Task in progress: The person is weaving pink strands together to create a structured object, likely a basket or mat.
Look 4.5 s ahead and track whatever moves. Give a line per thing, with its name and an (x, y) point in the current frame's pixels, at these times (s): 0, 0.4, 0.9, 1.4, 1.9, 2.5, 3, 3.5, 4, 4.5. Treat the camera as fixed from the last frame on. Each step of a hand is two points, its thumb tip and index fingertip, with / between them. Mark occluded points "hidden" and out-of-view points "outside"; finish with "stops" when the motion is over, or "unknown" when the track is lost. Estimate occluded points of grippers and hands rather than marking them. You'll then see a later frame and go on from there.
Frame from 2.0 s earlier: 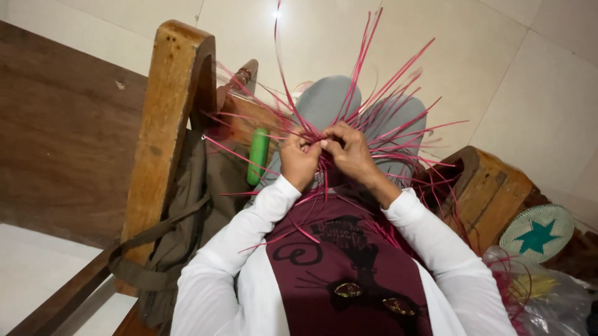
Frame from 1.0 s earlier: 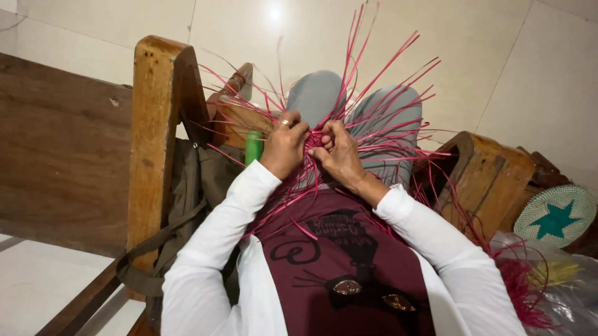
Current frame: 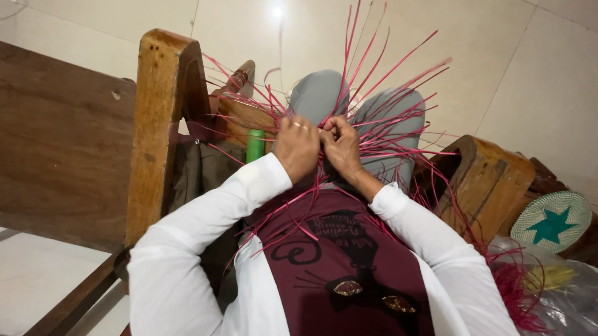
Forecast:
pink woven piece with loose strands: (320, 140) (313, 143) (307, 146) (310, 146) (310, 147) (311, 149) stops
left hand: (317, 134)/(313, 133) (300, 141)/(293, 134) (298, 142)/(291, 135) (304, 138)/(301, 139) (299, 141)/(303, 140) (304, 145)/(308, 145) (307, 148)/(309, 149) (306, 151)/(309, 154) (303, 148)/(305, 153) (303, 155)/(303, 160)
right hand: (321, 132)/(324, 130) (313, 131)/(323, 131) (312, 131)/(323, 130) (314, 132)/(321, 130) (300, 171)/(297, 170) (317, 158)/(318, 160) (309, 147)/(297, 152) (307, 144)/(303, 138) (310, 165)/(305, 167) (299, 149)/(298, 147)

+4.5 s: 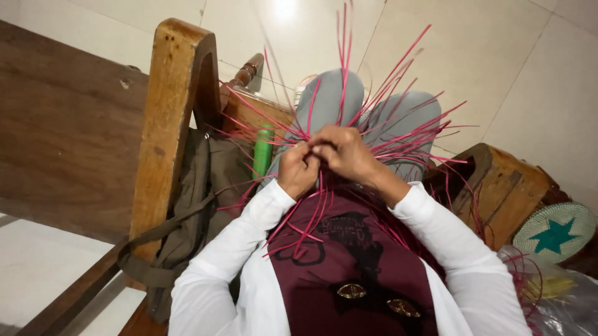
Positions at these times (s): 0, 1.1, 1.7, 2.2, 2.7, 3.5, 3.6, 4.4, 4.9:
pink woven piece with loose strands: (320, 149) (326, 150) (326, 152) (325, 152) (326, 152) (338, 112) (337, 102) (339, 112) (341, 118)
left hand: (315, 153)/(314, 158) (320, 147)/(324, 143) (319, 150)/(322, 152) (314, 147)/(314, 159) (314, 150)/(317, 150) (324, 106)/(322, 115) (323, 101)/(318, 115) (325, 110)/(323, 109) (328, 120)/(326, 115)
right hand: (313, 148)/(311, 146) (330, 161)/(335, 160) (336, 158)/(337, 144) (338, 164)/(342, 161) (334, 159)/(343, 141) (323, 174)/(356, 101) (321, 148)/(355, 94) (337, 164)/(356, 118) (335, 167)/(352, 124)

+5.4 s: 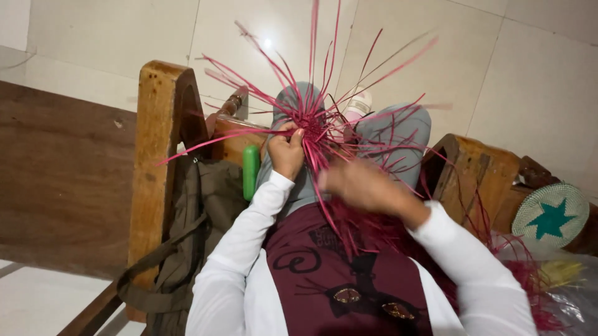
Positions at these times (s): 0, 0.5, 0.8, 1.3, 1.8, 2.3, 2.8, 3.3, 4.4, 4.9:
pink woven piece with loose strands: (312, 128) (318, 132) (331, 134) (331, 129) (334, 135) (332, 131) (329, 132) (324, 130) (328, 127) (331, 123)
left hand: (299, 129)/(299, 127) (311, 138)/(308, 135) (327, 133)/(322, 139) (325, 131)/(323, 115) (326, 134)/(317, 131) (327, 128)/(327, 124) (321, 130)/(316, 127) (318, 130)/(321, 132) (323, 126)/(326, 130) (330, 124)/(324, 132)
right hand: (323, 185)/(329, 189) (332, 153)/(334, 130) (341, 158)/(330, 150) (331, 149)/(333, 134) (341, 134)/(341, 122) (338, 125)/(333, 117) (291, 163)/(283, 165) (329, 130)/(326, 119) (335, 126)/(330, 123) (329, 100)/(327, 100)

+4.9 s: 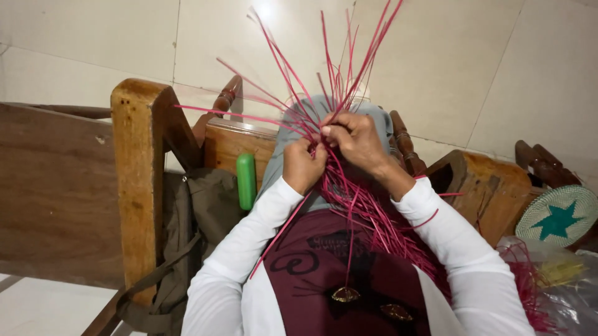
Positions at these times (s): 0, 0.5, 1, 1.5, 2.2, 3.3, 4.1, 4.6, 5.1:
pink woven piece with loose strands: (326, 147) (327, 146) (323, 153) (319, 153) (320, 153) (320, 148) (322, 150) (324, 161) (323, 159)
left hand: (326, 144)/(320, 151) (325, 143)/(323, 148) (314, 150)/(314, 152) (311, 148)/(315, 153) (310, 147)/(315, 152) (317, 147)/(318, 144) (316, 150)/(318, 150) (319, 163)/(315, 167) (327, 153)/(322, 148)
right hand: (323, 126)/(321, 126) (325, 141)/(329, 139) (330, 165)/(329, 158) (319, 156)/(310, 156) (329, 129)/(325, 123) (323, 135)/(321, 134) (318, 145)/(318, 144) (327, 177)/(327, 175) (326, 156)/(323, 147)

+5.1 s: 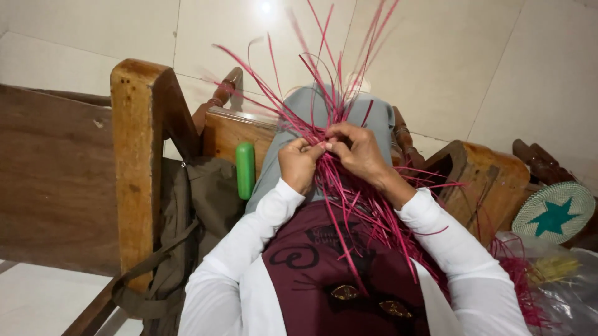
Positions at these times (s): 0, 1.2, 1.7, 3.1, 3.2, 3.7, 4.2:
left hand: (328, 142)/(323, 137) (330, 137)/(319, 140) (320, 132)/(321, 138) (322, 149)/(319, 142) (318, 139)/(318, 140) (321, 135)/(319, 146) (309, 141)/(314, 146)
right hand: (327, 144)/(324, 135) (268, 207)/(264, 207) (331, 147)/(323, 135) (321, 133)/(321, 135) (326, 127)/(325, 126) (326, 155)/(325, 155) (328, 152)/(331, 150)

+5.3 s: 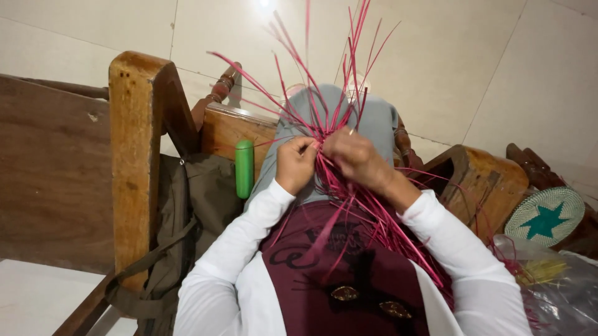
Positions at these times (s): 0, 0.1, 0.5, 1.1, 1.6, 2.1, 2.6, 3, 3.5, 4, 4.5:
left hand: (315, 145)/(319, 144) (324, 147)/(324, 148) (316, 143)/(320, 141) (319, 144)/(321, 144) (320, 143)/(321, 148) (323, 144)/(320, 149) (331, 141)/(332, 137) (336, 138)/(333, 133) (328, 132)/(328, 134) (328, 143)/(332, 142) (329, 144)/(331, 134)
right hand: (329, 149)/(324, 154) (328, 134)/(324, 136) (322, 142)/(314, 131) (324, 151)/(324, 151) (332, 154)/(322, 145) (330, 118)/(325, 120) (328, 161)/(332, 164) (340, 137)/(336, 131) (330, 141)/(329, 136) (336, 139)/(337, 128) (337, 143)/(333, 139)

